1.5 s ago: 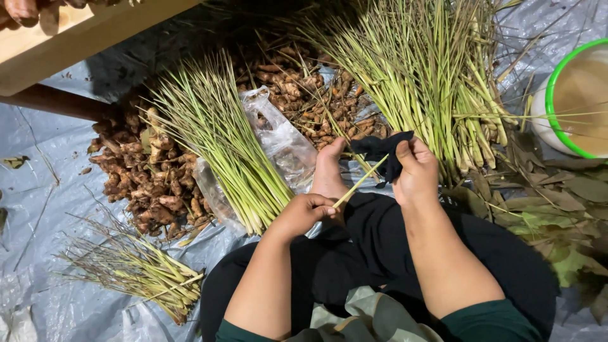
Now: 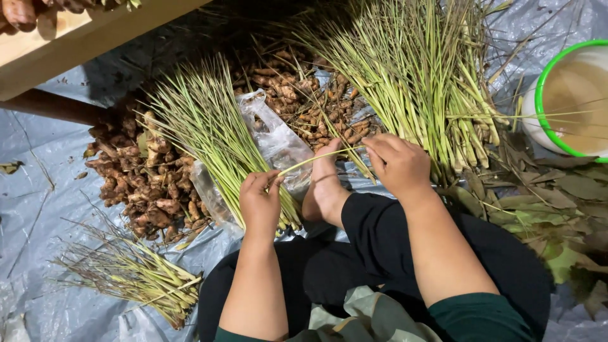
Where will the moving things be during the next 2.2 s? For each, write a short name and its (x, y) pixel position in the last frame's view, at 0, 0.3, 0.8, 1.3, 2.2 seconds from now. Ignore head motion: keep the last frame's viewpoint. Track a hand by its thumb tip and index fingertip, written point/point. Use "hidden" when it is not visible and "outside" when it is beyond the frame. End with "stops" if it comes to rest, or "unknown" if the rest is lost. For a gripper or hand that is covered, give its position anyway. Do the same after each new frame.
thin lemongrass stalk: (316, 158) (317, 158) (348, 159) (313, 163) (296, 131)
black cloth: hidden hidden (392, 158) (448, 147) (377, 155)
left hand: (282, 176)/(278, 173) (283, 177)/(278, 172) (312, 178)/(310, 179) (272, 173)/(273, 173) (305, 180)/(306, 171)
right hand: (369, 148)/(367, 142) (366, 149)/(368, 149) (399, 139)/(393, 139) (485, 132)/(480, 124) (392, 127)/(397, 116)

